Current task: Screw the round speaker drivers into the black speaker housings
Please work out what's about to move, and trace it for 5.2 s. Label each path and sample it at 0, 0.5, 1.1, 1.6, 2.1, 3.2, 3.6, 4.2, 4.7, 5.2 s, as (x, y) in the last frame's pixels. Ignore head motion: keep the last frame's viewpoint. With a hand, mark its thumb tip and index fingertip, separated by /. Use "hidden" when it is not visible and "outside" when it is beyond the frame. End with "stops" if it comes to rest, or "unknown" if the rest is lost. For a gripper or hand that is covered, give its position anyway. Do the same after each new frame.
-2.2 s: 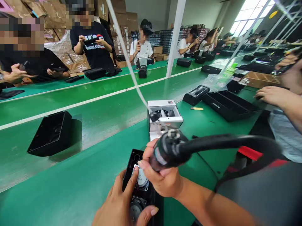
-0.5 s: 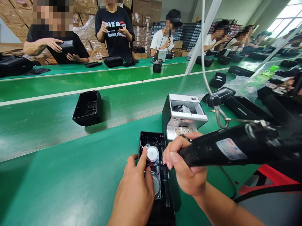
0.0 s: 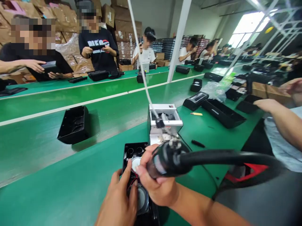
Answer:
black electric screwdriver: (163, 160) (222, 122) (190, 129) (173, 130) hidden (210, 137) (180, 129) (173, 138) (166, 137) (161, 142)
right hand: (139, 168)/(143, 162) (174, 128)/(192, 111) (157, 147)/(171, 122) (146, 150)/(153, 132) unknown

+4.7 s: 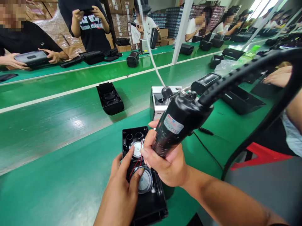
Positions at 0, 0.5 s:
black electric screwdriver: (174, 124) (166, 130)
right hand: (142, 152)/(150, 140) (137, 156)/(147, 141)

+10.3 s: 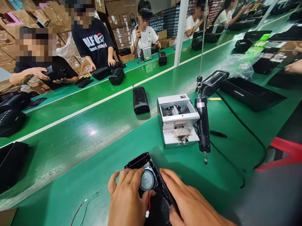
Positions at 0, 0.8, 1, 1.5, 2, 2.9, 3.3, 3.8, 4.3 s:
black electric screwdriver: (203, 124) (209, 126) (225, 128) (205, 100) (176, 110) (161, 123) (181, 121) (203, 100) (223, 174)
black speaker housing: (153, 191) (154, 173) (155, 169) (160, 175) (161, 179) (161, 182) (158, 177) (163, 182) (168, 186)
round silver speaker driver: (146, 180) (151, 168) (152, 165) (155, 164) (155, 167) (154, 166) (153, 165) (155, 166) (156, 166)
right hand: (181, 210)/(159, 171) (203, 129)/(206, 126) (217, 133)/(217, 133) (178, 120)/(188, 103) (154, 128)/(163, 125) (147, 143)/(154, 135) (159, 137)/(164, 131) (179, 124)/(190, 111) (178, 170)/(200, 146)

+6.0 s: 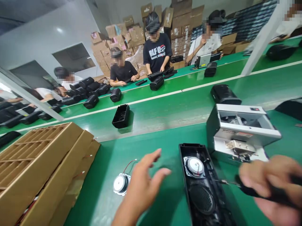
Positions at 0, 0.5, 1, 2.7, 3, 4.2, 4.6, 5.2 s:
black electric screwdriver: hidden outside outside outside outside (243, 131) (228, 138) outside
black speaker housing: (202, 187) (202, 187) (202, 187) hidden (196, 166) (197, 170) (196, 171) (196, 168)
round silver speaker driver: (121, 183) (117, 187) hidden hidden (196, 174) (199, 177) (197, 179) (197, 176)
left hand: (165, 170)/(159, 151) (120, 192)/(124, 181) unknown

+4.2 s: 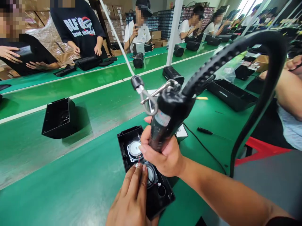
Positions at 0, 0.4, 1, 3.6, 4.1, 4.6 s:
black electric screwdriver: (165, 121) (157, 131) (261, 91) (227, 189) hidden (189, 92)
black speaker housing: (144, 171) (144, 172) (143, 168) (146, 168) (134, 172) hidden
round silver speaker driver: (135, 149) (135, 149) (135, 149) (135, 149) (122, 161) hidden
round silver speaker driver: (149, 174) (149, 175) (148, 173) (147, 173) (140, 178) hidden
left hand: (146, 201)/(145, 170) (140, 197)/(144, 170) (139, 196)/(145, 166) (168, 207)/(153, 176) (120, 189)/(123, 190) unknown
right hand: (139, 150)/(149, 138) (135, 156)/(143, 140) (182, 116)/(197, 108) (164, 192)/(173, 188) (232, 123)/outside (168, 117)/(178, 94)

